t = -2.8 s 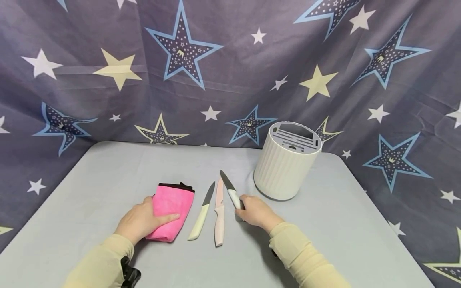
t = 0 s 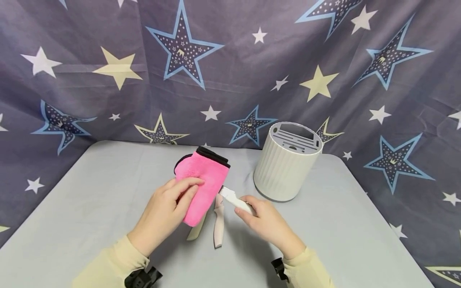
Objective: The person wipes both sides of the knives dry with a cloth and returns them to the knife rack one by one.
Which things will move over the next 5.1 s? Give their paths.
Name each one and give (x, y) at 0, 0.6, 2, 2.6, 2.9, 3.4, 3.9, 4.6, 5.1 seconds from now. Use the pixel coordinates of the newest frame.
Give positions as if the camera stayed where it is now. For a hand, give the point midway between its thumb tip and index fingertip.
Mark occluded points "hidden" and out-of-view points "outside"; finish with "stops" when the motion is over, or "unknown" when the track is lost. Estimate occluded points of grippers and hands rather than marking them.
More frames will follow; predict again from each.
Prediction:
pink cloth with black trim: (202, 182) (212, 193) (201, 190) (191, 187) (183, 181) (194, 183) (205, 192) (209, 196) (199, 192)
white-handled knife: (229, 195) (229, 208) (223, 208) (225, 211) (226, 211) (225, 211) (223, 212) stops
left hand: (196, 185) (211, 199) (196, 195) (188, 192) (182, 187) (192, 190) (202, 200) (204, 202) (195, 198)
right hand: (231, 206) (225, 211) (224, 216) (226, 219) (228, 221) (227, 221) (223, 221) stops

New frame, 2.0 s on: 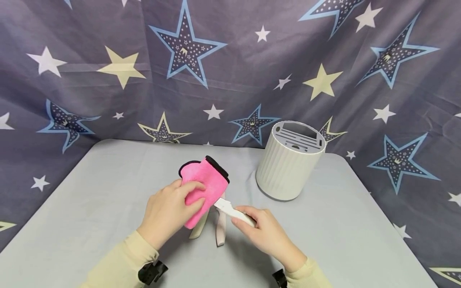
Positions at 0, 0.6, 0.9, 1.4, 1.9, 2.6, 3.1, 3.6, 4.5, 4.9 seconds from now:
pink cloth with black trim: (204, 188) (194, 185) (186, 179) (197, 182) (208, 191) (211, 194) (201, 190) (193, 186) (206, 196) (212, 198)
left hand: (199, 194) (190, 191) (184, 185) (195, 188) (204, 198) (207, 200) (197, 196) (191, 193) (205, 204) (210, 207)

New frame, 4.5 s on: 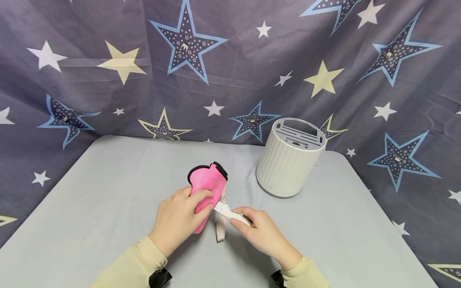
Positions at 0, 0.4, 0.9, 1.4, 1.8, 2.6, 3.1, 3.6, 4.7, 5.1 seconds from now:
pink cloth with black trim: (207, 192) (212, 193) (208, 190) (198, 185) (190, 182) (199, 190) (203, 191) (209, 197) (210, 197) (203, 192)
white-handled knife: (224, 210) (224, 209) (228, 208) (233, 210) (237, 208) (233, 202) (234, 201) (232, 200) (235, 202) (237, 203)
left hand: (205, 200) (210, 202) (204, 195) (196, 191) (191, 187) (190, 180) (190, 181) (197, 186) (197, 186) (190, 182)
right hand: (224, 216) (223, 215) (229, 215) (233, 217) (238, 217) (234, 212) (234, 210) (231, 209) (235, 210) (237, 211)

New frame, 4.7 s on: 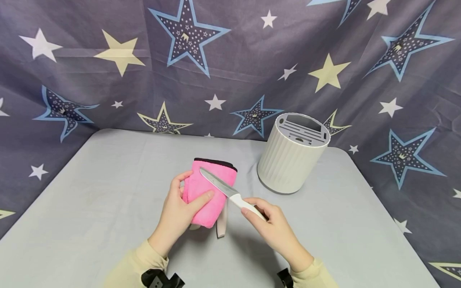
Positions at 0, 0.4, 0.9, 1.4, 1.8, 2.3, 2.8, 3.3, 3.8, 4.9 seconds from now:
pink cloth with black trim: (210, 193) (203, 188) (199, 186) (204, 190) (210, 194) (213, 197) (213, 196) (211, 193) (211, 193) (219, 203)
white-handled knife: (236, 198) (237, 200) (238, 200) (236, 199) (234, 197) (233, 197) (233, 198) (231, 194) (231, 191) (237, 185)
left hand: (197, 181) (189, 178) (185, 176) (191, 180) (197, 184) (198, 183) (196, 182) (199, 180) (205, 184) (218, 197)
right hand: (235, 207) (237, 208) (238, 208) (236, 206) (235, 205) (231, 205) (229, 208) (226, 203) (224, 198) (230, 191)

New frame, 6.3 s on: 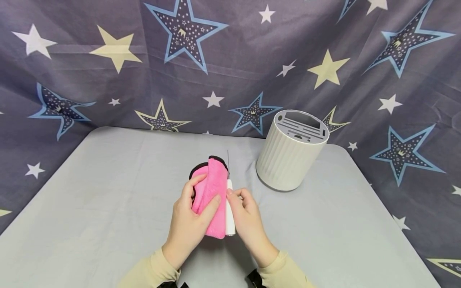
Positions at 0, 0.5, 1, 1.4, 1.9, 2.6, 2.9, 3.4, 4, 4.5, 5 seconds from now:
pink cloth with black trim: (210, 196) (215, 200) (221, 208) (224, 213) (222, 209) (216, 201) (216, 200) (214, 198) (217, 200) (216, 198) (213, 193)
white-handled knife: (229, 187) (233, 182) (239, 180) (242, 175) (247, 177) (250, 179) (245, 181) (242, 183) (238, 185) (234, 187) (231, 189)
left hand: (208, 186) (214, 191) (221, 199) (223, 203) (220, 198) (211, 190) (210, 190) (209, 188) (215, 190) (215, 187) (211, 183)
right hand: (222, 194) (226, 189) (232, 186) (235, 184) (239, 183) (236, 183) (233, 187) (229, 185) (227, 183) (225, 183) (223, 185)

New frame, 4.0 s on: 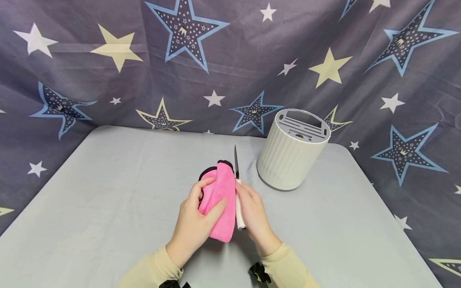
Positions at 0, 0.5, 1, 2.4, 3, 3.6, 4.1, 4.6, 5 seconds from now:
pink cloth with black trim: (218, 199) (217, 197) (214, 192) (226, 208) (215, 195) (221, 201) (227, 210) (233, 221) (229, 213)
white-handled knife: (238, 184) (235, 186) (232, 188) (243, 182) (233, 188) (238, 181) (244, 174) (249, 166) (254, 161)
left hand: (216, 189) (215, 186) (212, 182) (225, 197) (213, 186) (220, 192) (227, 200) (233, 209) (223, 201)
right hand: (228, 182) (226, 182) (224, 184) (233, 179) (226, 185) (230, 180) (236, 173) (242, 166) (246, 159)

